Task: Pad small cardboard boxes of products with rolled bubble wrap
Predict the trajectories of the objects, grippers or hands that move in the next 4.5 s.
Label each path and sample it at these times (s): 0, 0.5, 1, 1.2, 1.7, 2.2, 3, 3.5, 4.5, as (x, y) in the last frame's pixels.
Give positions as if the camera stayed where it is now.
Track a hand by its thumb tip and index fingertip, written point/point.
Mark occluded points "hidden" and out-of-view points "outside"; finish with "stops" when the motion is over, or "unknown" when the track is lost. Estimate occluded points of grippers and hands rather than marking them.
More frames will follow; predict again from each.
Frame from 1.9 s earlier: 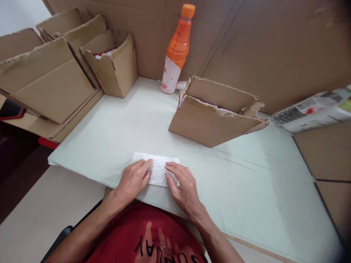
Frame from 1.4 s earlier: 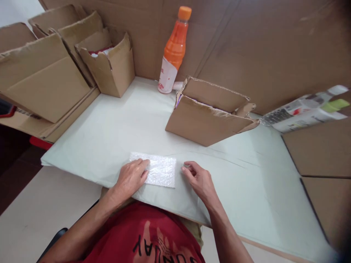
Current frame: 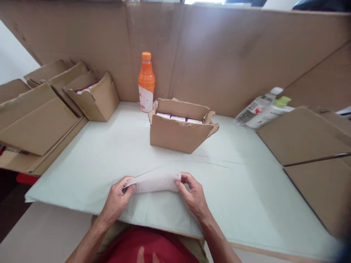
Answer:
bubble wrap sheet: (156, 182) (196, 99) (183, 119) (185, 117) (183, 118) (181, 118) (175, 131) (192, 127) hidden
small cardboard box with purple-white cartons: (180, 128) (180, 128) (180, 128) (180, 128) (180, 128) (181, 128) (174, 139) (186, 136) (280, 137)
left hand: (134, 184)/(137, 182) (162, 101)/(163, 101) (163, 118)/(162, 116) (173, 107)/(169, 108) (177, 111)/(170, 117) (159, 131)/(154, 120) (150, 142)/(145, 133) (170, 142)/(162, 131) (198, 169)/(204, 165)
right hand: (177, 180)/(177, 178) (220, 106)/(223, 102) (206, 122)/(205, 122) (202, 114)/(200, 114) (193, 114)/(201, 124) (198, 141)/(201, 133) (195, 163)/(204, 146) (202, 156)/(218, 135) (264, 165)/(264, 161)

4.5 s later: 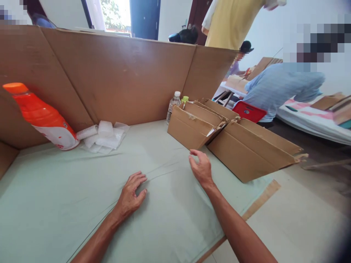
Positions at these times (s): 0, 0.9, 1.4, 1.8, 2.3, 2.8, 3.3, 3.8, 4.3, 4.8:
small cardboard box with white and blue snack pouches: (5, 157) (5, 157) (5, 157) outside outside outside (60, 190) (79, 184) (70, 187) (51, 198)
bubble wrap sheet: (108, 139) (108, 139) (108, 139) (108, 139) (108, 139) (108, 139) (108, 139) (105, 134) (136, 166) (129, 232)
left hand: (143, 188)/(147, 180) (145, 189)/(150, 180) (103, 192)/(110, 182) outside outside outside outside/(25, 212) (25, 222)/(40, 210) (8, 229)/(25, 218) (120, 239)/(108, 209)
right hand: (188, 154)/(188, 149) (159, 149)/(156, 145) (133, 160)/(131, 157) (132, 159)/(131, 156) (133, 159)/(131, 157) (121, 173)/(116, 170) (116, 177)/(111, 177) (107, 134)/(101, 129) (139, 153)/(143, 157) (123, 214)/(128, 210)

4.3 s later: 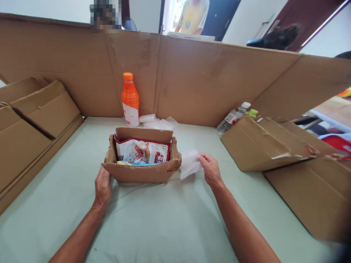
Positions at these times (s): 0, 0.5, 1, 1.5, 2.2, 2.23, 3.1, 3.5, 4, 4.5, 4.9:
bubble wrap sheet: (190, 164) (183, 216) (168, 207) (171, 217) (208, 199) (208, 198) (190, 206) (188, 202) (187, 196) (190, 203) (191, 200)
left hand: (109, 168)/(114, 166) (171, 215)/(162, 187) (153, 205)/(145, 187) (146, 212)/(142, 189) (190, 213)/(200, 204) (188, 214)/(199, 207) (178, 233)/(190, 228) (181, 234)/(189, 227) (182, 237)/(191, 214) (177, 212)/(180, 198) (179, 219)/(183, 202)
right hand: (197, 154)/(197, 158) (180, 198)/(179, 197) (184, 197)/(177, 181) (191, 207)/(184, 195) (218, 219)/(219, 206) (217, 219)/(218, 206) (185, 186)/(179, 181) (206, 194)/(200, 187) (200, 223)/(189, 215) (210, 225)/(206, 212) (195, 221)/(188, 214)

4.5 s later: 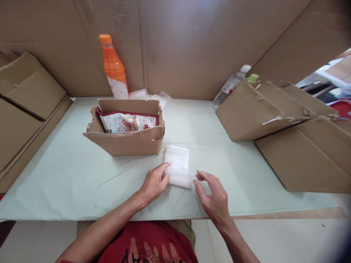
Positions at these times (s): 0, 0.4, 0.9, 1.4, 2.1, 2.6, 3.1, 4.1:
bubble wrap sheet: (178, 167) (178, 163) (178, 176) (177, 172) (172, 182) (169, 185) (192, 122) (124, 129)
left hand: (167, 174)/(171, 164) (168, 179)/(172, 166) (167, 181)/(171, 171) (166, 172)/(168, 160) (166, 180)/(165, 159) (163, 183)/(166, 166) (105, 136)/(101, 116) (102, 146)/(107, 136)
right hand: (194, 182)/(192, 173) (183, 180)/(177, 175) (184, 184)/(182, 172) (184, 173)/(183, 164) (181, 184)/(180, 175) (172, 183)/(169, 176) (192, 126)/(196, 116) (132, 126)/(132, 127)

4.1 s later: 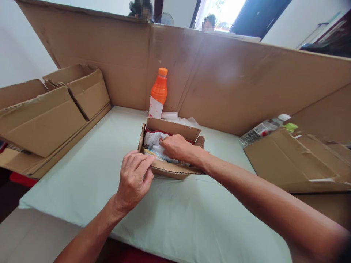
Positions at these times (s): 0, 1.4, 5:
small cardboard box with white and blue snack pouches: (170, 152) (205, 179) hidden
bubble wrap sheet: (158, 148) (202, 176) hidden
left hand: (147, 165)/(158, 158) (175, 177)/(170, 170) (1, 195)/outside
right hand: (167, 148)/(165, 148) (229, 222)/(245, 185) unknown

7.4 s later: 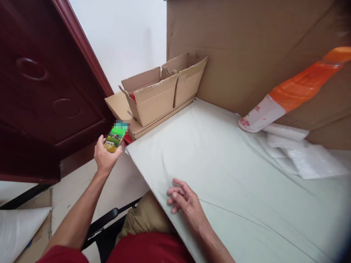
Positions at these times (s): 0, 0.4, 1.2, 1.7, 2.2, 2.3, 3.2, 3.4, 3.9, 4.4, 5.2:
smartphone in red case: (116, 137) (123, 109) (137, 110) (169, 113) hidden hidden hidden hidden hidden hidden hidden
small cardboard box with red snack packets: (151, 97) (151, 97) (183, 117) (263, 166) (270, 209) (260, 205) (262, 146) (264, 146) (262, 150) (285, 157) (285, 157)
bubble wrap sheet: (313, 161) (313, 161) (313, 161) (313, 161) (313, 161) (313, 161) (313, 161) (332, 170) outside outside (273, 254)
left hand: (120, 146)/(102, 134) (127, 117)/(113, 106) unknown
right hand: (173, 190)/(172, 180) (176, 188)/(174, 179) (181, 197)/(170, 188) (197, 211)/(191, 202) outside outside (318, 202)/(311, 188) (308, 181)/(309, 173) outside outside outside

